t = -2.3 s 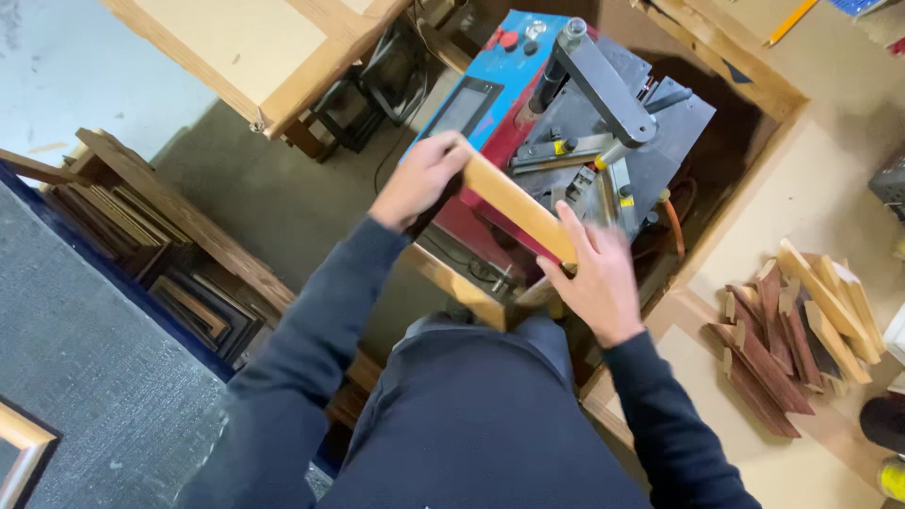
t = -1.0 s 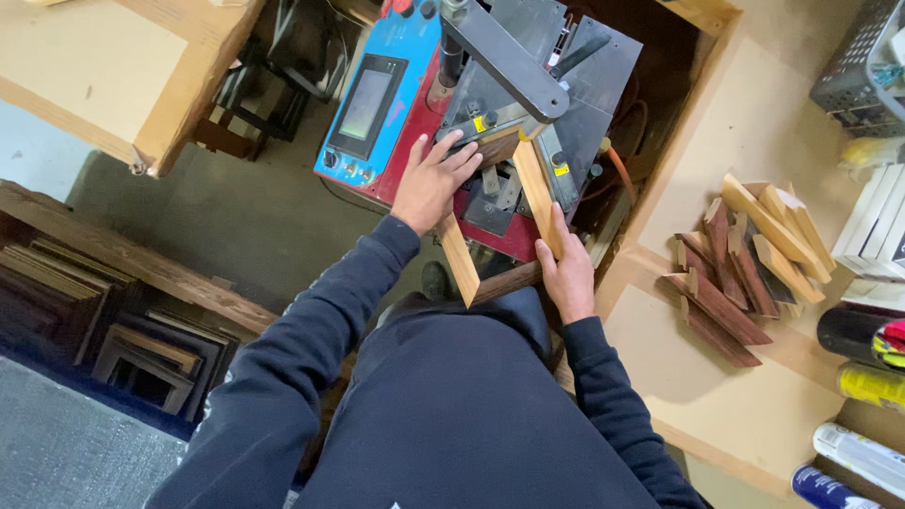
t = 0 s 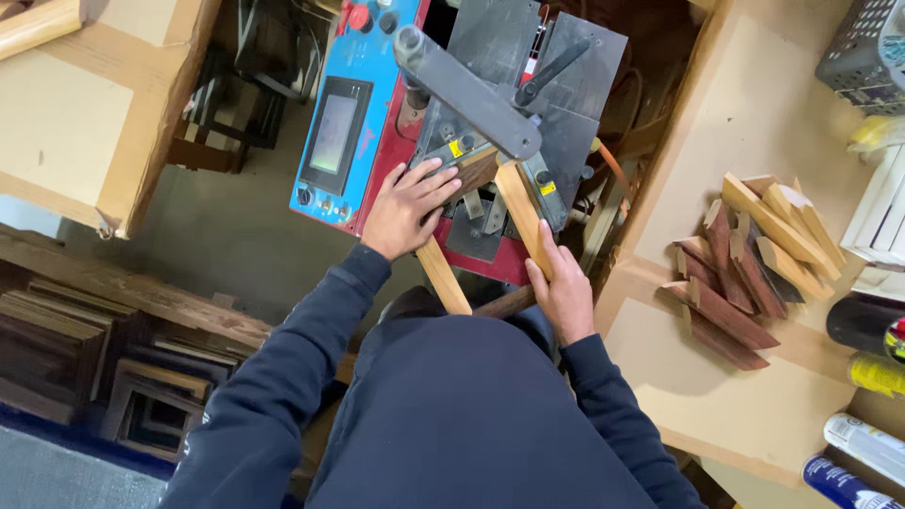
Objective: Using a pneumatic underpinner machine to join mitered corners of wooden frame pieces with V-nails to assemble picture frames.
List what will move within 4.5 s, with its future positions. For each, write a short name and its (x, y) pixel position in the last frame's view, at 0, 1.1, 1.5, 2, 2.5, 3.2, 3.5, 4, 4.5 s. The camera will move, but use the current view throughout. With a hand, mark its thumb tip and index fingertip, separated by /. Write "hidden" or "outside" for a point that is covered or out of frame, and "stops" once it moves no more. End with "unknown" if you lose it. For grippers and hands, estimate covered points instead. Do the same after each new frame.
light and dark wooden picture frame: (484, 238) (482, 238) (477, 240) (473, 243) (473, 265) outside outside outside hidden
left hand: (441, 209)/(460, 185) (441, 206)/(458, 188) (386, 215)/(394, 211) (456, 313)/(457, 306) (470, 354)/(455, 317) outside outside outside (22, 67)/outside
right hand: (528, 264)/(540, 222) (528, 262)/(541, 221) (529, 263)/(541, 223) (525, 263)/(536, 223) (516, 293)/(530, 255) (313, 463)/(257, 442) (269, 386)/(232, 381) (178, 305)/(150, 284) (279, 320)/(271, 288)

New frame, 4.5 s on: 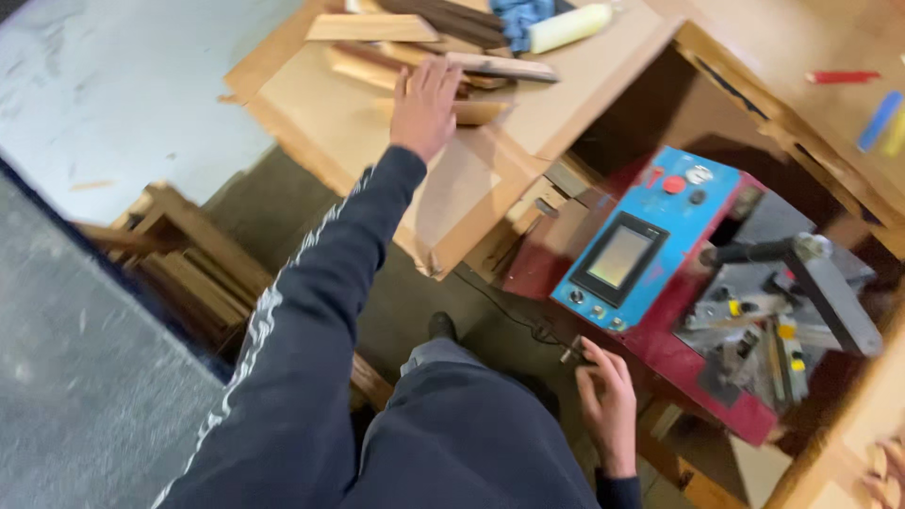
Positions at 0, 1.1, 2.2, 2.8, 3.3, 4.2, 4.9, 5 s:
long dark brown molding piece: (495, 66) (669, 335) (780, 423) (756, 388) (772, 360) (782, 340) stops
short dark brown molding piece: outside outside outside outside outside (778, 355) (771, 347) (772, 346)
left hand: (450, 113)/(456, 66) (584, 363)/(601, 343) (682, 416)/(687, 380) (665, 384)/(672, 351) (676, 353)/(709, 341) (704, 351)/(735, 326) (708, 342)/(747, 320) (710, 341)/(748, 320)
right hand: (583, 373)/(584, 343) outside outside outside outside (777, 394)/(803, 375) (773, 373)/(799, 354) (772, 371)/(798, 353)

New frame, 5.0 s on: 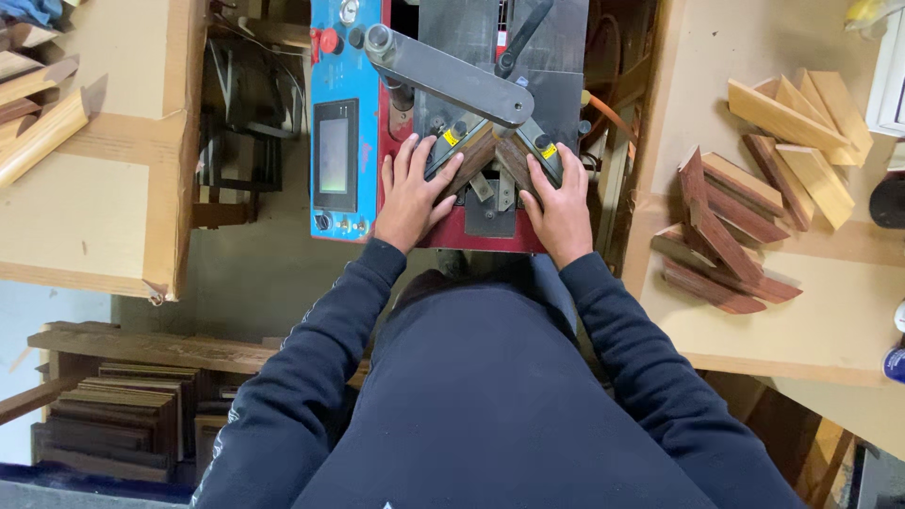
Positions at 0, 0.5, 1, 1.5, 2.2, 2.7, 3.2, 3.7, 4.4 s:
long dark brown molding piece: (465, 164) (467, 161) (465, 161) (462, 164) (463, 170) (451, 179) (403, 283) outside outside
short dark brown molding piece: (518, 161) (515, 159) (512, 159) (514, 162) (517, 169) (524, 176) (469, 260) (177, 500) outside
long light wood molding piece: (40, 137) (40, 137) (40, 137) (40, 137) (40, 137) (40, 137) (40, 137) (40, 137) (76, 137)
left hand: (452, 198)/(462, 156) (454, 196)/(462, 156) (455, 193)/(463, 155) (454, 195)/(451, 163) (454, 198)/(447, 167) (428, 217)/(417, 193) (392, 302)/(381, 293) outside outside
right hand: (522, 189)/(529, 157) (513, 179)/(525, 154) (514, 178)/(525, 153) (514, 179)/(528, 153) (520, 185)/(531, 156) (540, 211)/(547, 177) (506, 278)/(495, 250) (212, 257)/(164, 247) (113, 166)/(109, 141)

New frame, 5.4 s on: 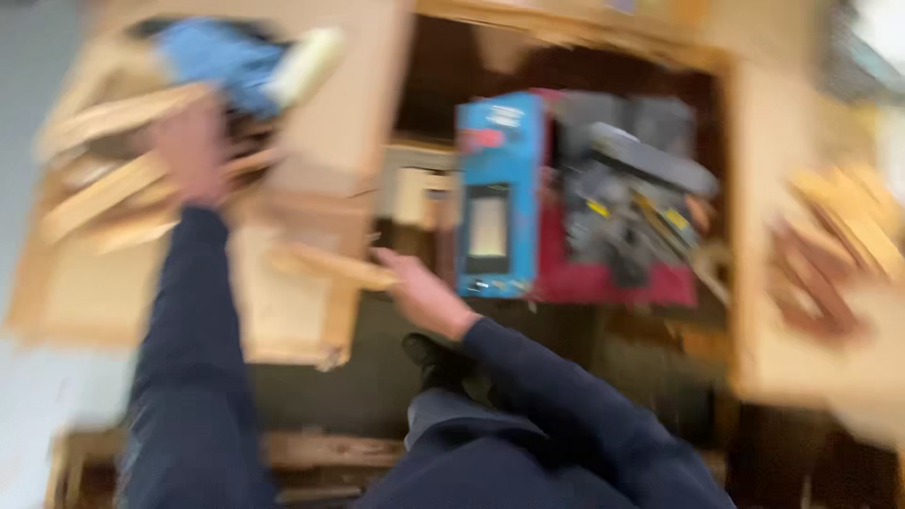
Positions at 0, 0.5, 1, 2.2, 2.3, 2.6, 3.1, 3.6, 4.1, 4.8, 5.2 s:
long dark brown molding piece: hidden hidden (265, 278) (588, 325) (583, 323) (587, 284) (605, 230) (607, 218) stops
short reddish molding piece: hidden hidden hidden (832, 272) (831, 266) (825, 263) (761, 267) (645, 219) (645, 217) stops
long light wood molding piece: (334, 266) (294, 262) stops
short light wood molding piece: (867, 220) (867, 220) (867, 220) (881, 264) (880, 263) (867, 265) stops
right hand: (397, 285)/(374, 254) (393, 317)/(384, 263) (624, 289)/(611, 277) (833, 268)/(840, 234) (820, 288)/(836, 248) (825, 292)/(837, 252) (767, 296)/(768, 260) (647, 248)/(649, 222) (644, 233)/(655, 207) stops

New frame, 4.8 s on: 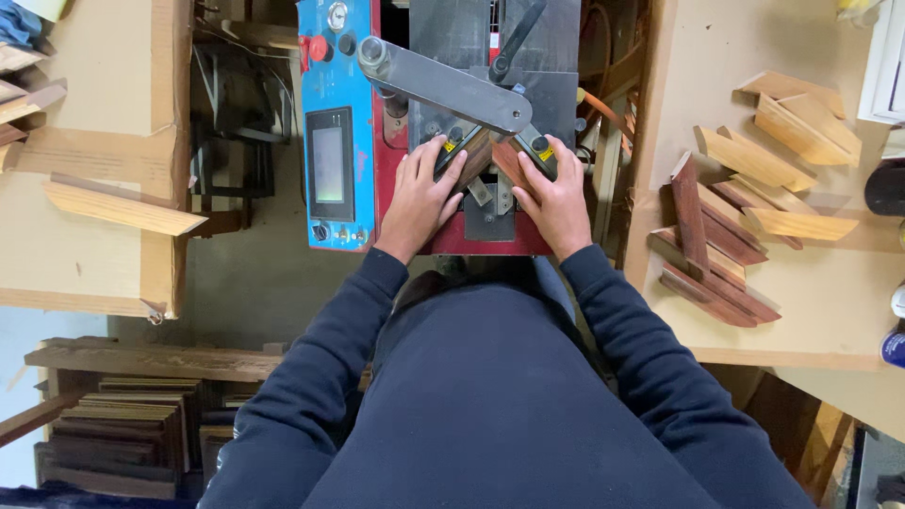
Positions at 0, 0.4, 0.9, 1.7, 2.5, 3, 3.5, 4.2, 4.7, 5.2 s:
short dark brown molding piece: hidden hidden hidden hidden hidden hidden outside outside outside (219, 455)
long dark brown molding piece: (470, 160) (470, 161) (470, 162) (465, 164) (465, 165) (470, 165) (430, 192) (386, 379) (230, 370) (336, 296)
short reddish molding piece: (511, 163) (508, 161) (507, 162) (508, 167) (511, 169) (511, 162) (508, 182) (463, 372) (347, 404) (396, 381)
left hand: (460, 195)/(465, 154) (460, 194)/(465, 154) (460, 192)/(465, 152) (459, 195)/(461, 156) (462, 192)/(461, 156) (465, 194)/(461, 159) (447, 180)/(441, 162) (367, 390)/(372, 385) outside (220, 494)/(196, 478)
right hand: (514, 185)/(520, 155) (510, 180)/(518, 150) (507, 179)/(518, 149) (508, 178)/(518, 148) (509, 178)/(519, 152) (513, 181)/(520, 152) (526, 214)/(509, 172) (415, 383)/(363, 385) (295, 381)/(266, 353) (390, 329)/(368, 290)

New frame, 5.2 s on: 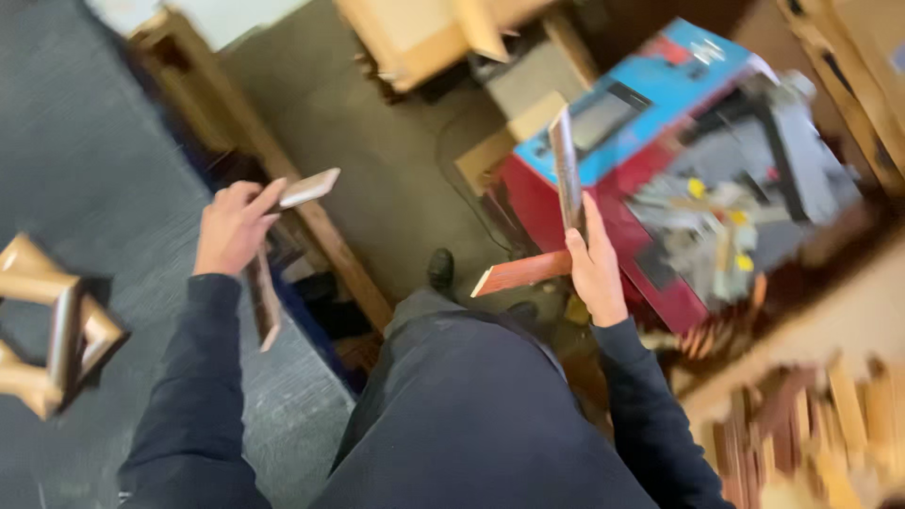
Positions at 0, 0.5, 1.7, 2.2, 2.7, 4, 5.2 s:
long dark brown molding piece: (263, 294) (581, 290) (617, 282) (616, 278) (621, 274) (619, 279) (586, 248)
short dark brown molding piece: (300, 192) (656, 212) (686, 213) (685, 212) (683, 211) (686, 210) (664, 200)
long dark brown molding piece: (567, 173) (712, 290) (715, 266) (717, 263) (715, 261) (719, 260) (712, 268)
short reddish molding piece: (523, 271) (643, 355) (646, 332) (650, 329) (656, 326) (653, 328) (625, 328)
left hand: (276, 217)/(281, 186) (623, 226)/(658, 207) (681, 213)/(695, 201) (674, 222)/(701, 201) (676, 220)/(702, 199) (680, 197)/(674, 197) (595, 338)/(588, 339)
right hand: (573, 232)/(588, 193) (688, 330)/(726, 303) (696, 301)/(729, 280) (698, 299)/(731, 277) (698, 298)/(729, 276) (700, 297)/(731, 274) (675, 308)/(703, 307)

